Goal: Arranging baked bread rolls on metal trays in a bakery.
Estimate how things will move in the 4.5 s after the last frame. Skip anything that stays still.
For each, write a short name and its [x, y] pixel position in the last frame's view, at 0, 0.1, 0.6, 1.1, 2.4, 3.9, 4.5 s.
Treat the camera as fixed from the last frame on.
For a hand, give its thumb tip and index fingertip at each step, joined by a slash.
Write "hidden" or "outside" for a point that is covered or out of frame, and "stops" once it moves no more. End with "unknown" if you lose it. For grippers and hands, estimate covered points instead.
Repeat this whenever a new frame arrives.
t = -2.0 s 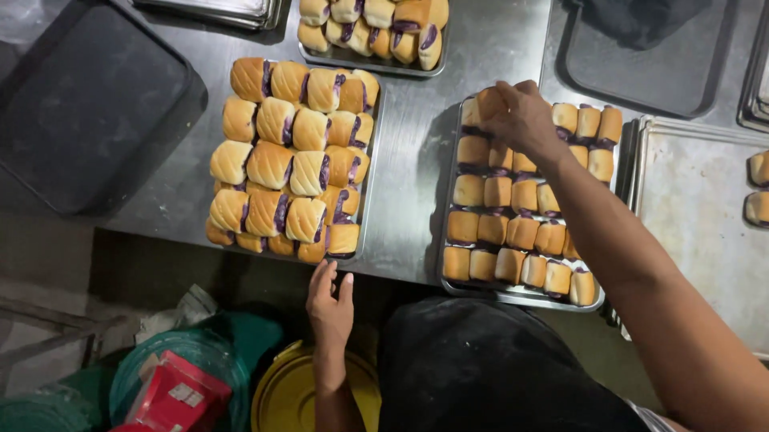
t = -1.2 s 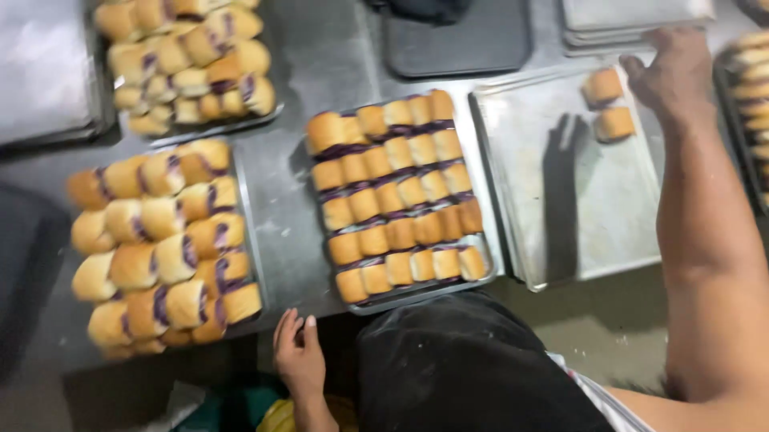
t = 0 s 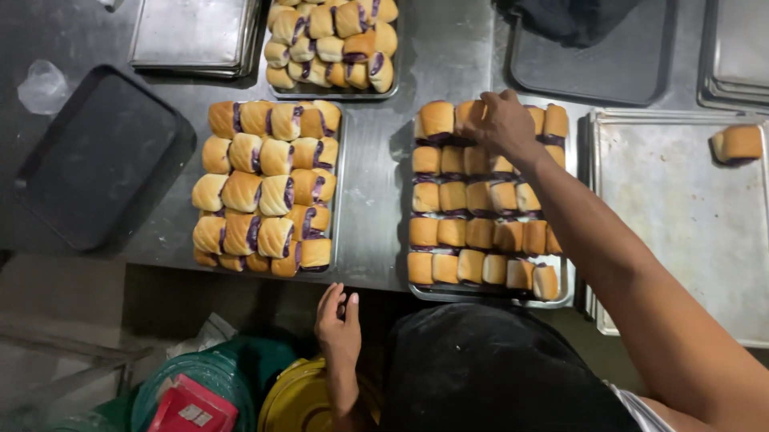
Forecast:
golden ube-filled roll: [737, 144] [737, 144] [737, 144] [736, 158] [511, 110] hidden hidden
left hand: [354, 297]/[342, 285] [347, 300]/[334, 289] [354, 289]/[343, 277] [395, 285]/[383, 271] [350, 271]/[340, 260] [706, 311]/[708, 280] outside
right hand: [460, 126]/[486, 98] [461, 132]/[483, 98] [597, 110]/[619, 85] [709, 167]/[738, 167] [501, 111]/[527, 111] outside outside

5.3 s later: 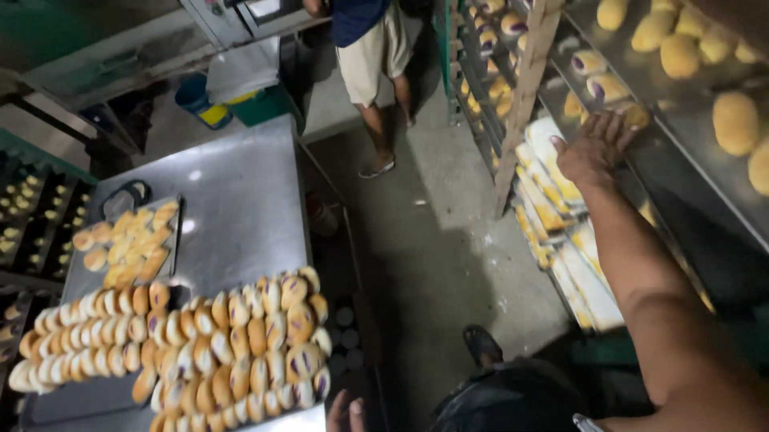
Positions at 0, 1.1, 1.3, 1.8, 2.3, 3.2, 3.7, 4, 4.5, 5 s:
metal baking tray of rolls: [601, 82] [601, 82] [601, 82] [638, 22] [634, 12] [456, 193] outside outside outside outside
scored ube-filled roll: hidden hidden hidden hidden hidden [502, 270] outside outside outside outside
scored ube-filled roll: hidden hidden hidden hidden hidden [501, 106] [303, 332] outside outside outside
scored ube-filled roll: hidden hidden hidden hidden hidden [411, 112] [248, 407] outside outside outside
scored ube-filled roll: hidden hidden hidden hidden hidden [409, 144] outside outside outside outside
scored ube-filled roll: hidden hidden hidden hidden hidden [457, 108] [279, 362] outside outside outside
large creased ube-filled roll: hidden hidden hidden hidden hidden [452, 148] [307, 399] outside outside outside
pale ube-filled roll: hidden hidden hidden hidden hidden [448, 185] outside outside outside outside
pale ube-filled roll: hidden hidden hidden hidden hidden [446, 217] outside outside outside outside
small ube-filled roll: hidden hidden hidden hidden hidden [405, 177] outside outside outside outside
left hand: [354, 401]/[340, 392] [369, 248]/[366, 241] [365, 258]/[361, 252] [372, 260]/[365, 253] [382, 248]/[373, 241] [349, 315]/[343, 304] outside outside outside outside
right hand: [554, 140]/[598, 111] [582, 133]/[584, 130] [604, 104]/[609, 93] [642, 64]/[652, 51] [606, 65]/[627, 48] [529, 302]/[524, 275] outside outside outside outside

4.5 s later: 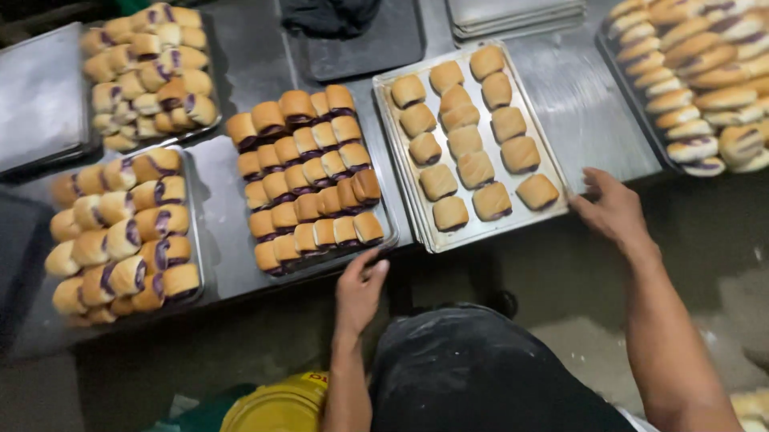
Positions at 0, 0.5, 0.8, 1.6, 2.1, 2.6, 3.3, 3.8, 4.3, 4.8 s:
scored ube-filled roll: [537, 191] [542, 175] [463, 136] [322, 94] stops
scored ube-filled roll: [487, 61] [487, 61] [487, 61] [487, 61] [487, 63] [459, 47] [229, 157] [223, 161] [229, 161] [228, 156]
left hand: [383, 263]/[376, 251] [322, 255]/[324, 247] [314, 255]/[317, 248] [218, 294]/[223, 288] [240, 279]/[246, 276] [255, 266]/[259, 263] [198, 284]/[205, 280] [184, 295]/[195, 291] [187, 287]/[199, 283] [190, 284]/[201, 281]
right hand: [570, 199]/[588, 170] [528, 187]/[555, 159] [453, 140]/[467, 118] [311, 98]/[332, 86] [480, 66]/[511, 55] [455, 73]/[467, 43] [242, 171]/[231, 141] [233, 173]/[226, 148] [231, 175]/[236, 147] [231, 169]/[238, 150]

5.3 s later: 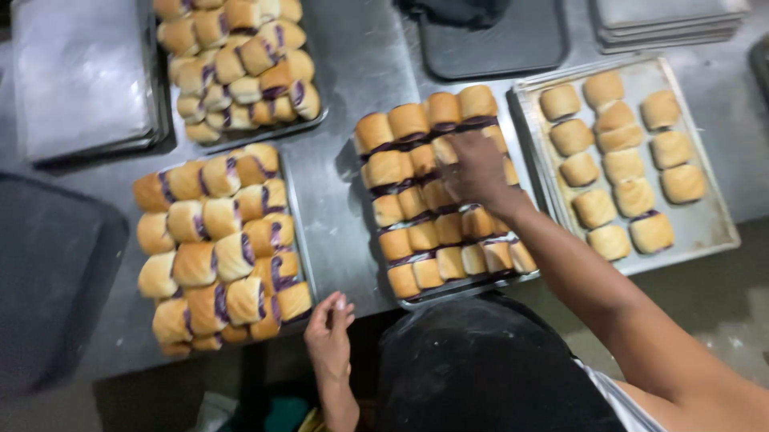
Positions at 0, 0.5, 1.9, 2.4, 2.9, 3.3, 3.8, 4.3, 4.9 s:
scored ube-filled roll: [384, 168] [384, 168] [370, 179] stops
scored ube-filled roll: [560, 101] [546, 93] [466, 161] [408, 168] [396, 163] [408, 171] stops
scored ube-filled roll: [571, 136] [571, 136] [571, 136] [571, 136] [571, 136] [561, 139] [550, 138] [442, 169] [453, 163]
left hand: [340, 303]/[340, 295] [368, 278]/[365, 270] [391, 192]/[359, 180] [374, 222]/[348, 209] [365, 194]/[349, 167] [360, 251]/[337, 234] [364, 283]/[346, 272] [357, 287]/[342, 275] [356, 305]/[343, 295]
right hand: [438, 163]/[446, 140] [535, 105]/[568, 86] [479, 171]/[469, 145] [405, 187]/[412, 151] [400, 179]/[402, 159] [523, 154]/[530, 145] [550, 151]/[563, 122] [440, 183]/[460, 151] [589, 106]/[619, 89]

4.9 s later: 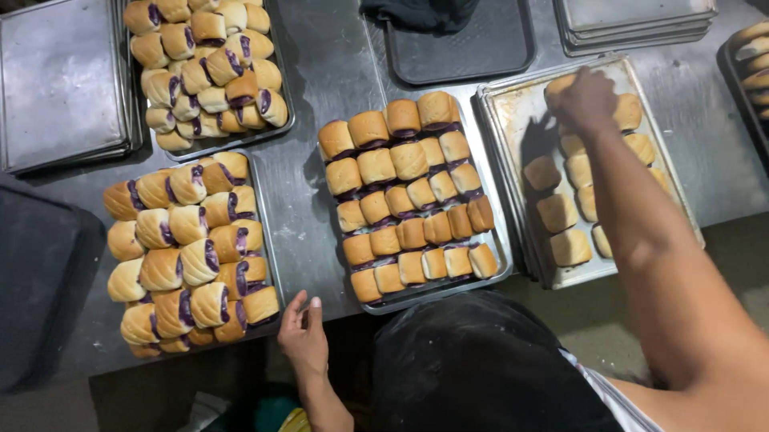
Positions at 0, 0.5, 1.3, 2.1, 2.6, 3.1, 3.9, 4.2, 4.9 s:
scored ube-filled roll: [562, 91] [533, 98] [440, 147] stops
large creased ube-filled roll: [559, 125] [559, 125] [559, 125] [631, 112] [700, 96] [422, 219] [355, 206] [370, 204] [370, 204]
pale ube-filled roll: [580, 169] [580, 169] [580, 169] [605, 165] [590, 132] [590, 132] [590, 132] [590, 132] [483, 208]
pale ube-filled roll: [590, 203] [590, 203] [590, 203] [599, 200] [601, 158] [601, 158] [601, 158] [609, 160] [534, 205]
left hand: [316, 303]/[305, 293] [350, 301]/[337, 291] [325, 298]/[315, 287] [392, 256]/[381, 243] [440, 235]/[431, 220] [422, 241]/[410, 223] [339, 221]/[329, 211] [336, 231]/[322, 223] [493, 219]/[487, 189]
right hand: [545, 98]/[575, 80] [524, 115]/[543, 90] [497, 140]/[525, 114] [630, 123]/[625, 111] [713, 97]/[689, 90] [459, 236]/[455, 203] [529, 200]/[534, 186] [592, 164]/[619, 145] [529, 205]/[503, 194]

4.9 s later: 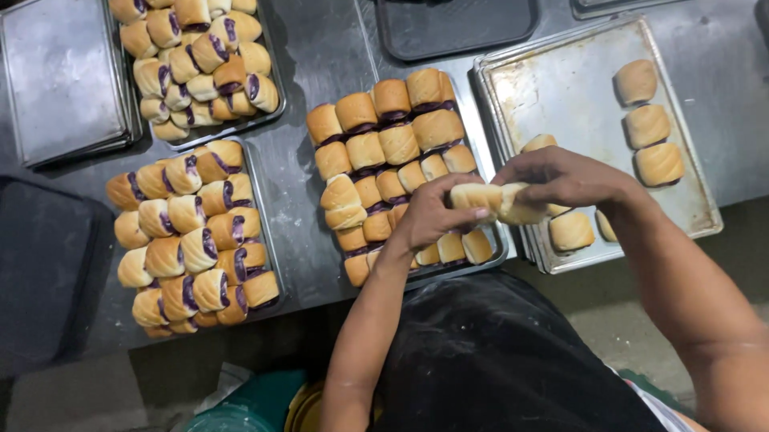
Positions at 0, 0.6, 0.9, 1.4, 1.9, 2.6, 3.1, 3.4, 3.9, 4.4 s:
pale ube-filled roll: [477, 199] [335, 203] [375, 200] [380, 197] [376, 195] [368, 187] stops
pale ube-filled roll: [520, 203] [466, 206] [406, 191] [404, 192] [404, 187] stops
small ube-filled roll: [540, 145] [540, 145] [540, 145] [540, 145] [540, 145] [525, 163] [434, 169] [442, 166] [439, 166] [461, 164]
left hand: [482, 213]/[479, 181] [349, 213]/[322, 188] [378, 205]/[367, 179] [381, 220]/[371, 181] [373, 217]/[370, 180] [398, 228]/[379, 196] [406, 226]/[387, 199] [401, 227]/[384, 200] [413, 224]/[400, 196] [524, 209]/[529, 179]
right hand: [524, 199]/[498, 185] [479, 199]/[474, 179] [420, 183]/[417, 164] [405, 208]/[407, 164] [409, 206]/[411, 172] [514, 183]/[538, 152] [442, 190]/[437, 154] [434, 191]/[449, 165] [451, 187]/[463, 164] [543, 237]/[581, 221]

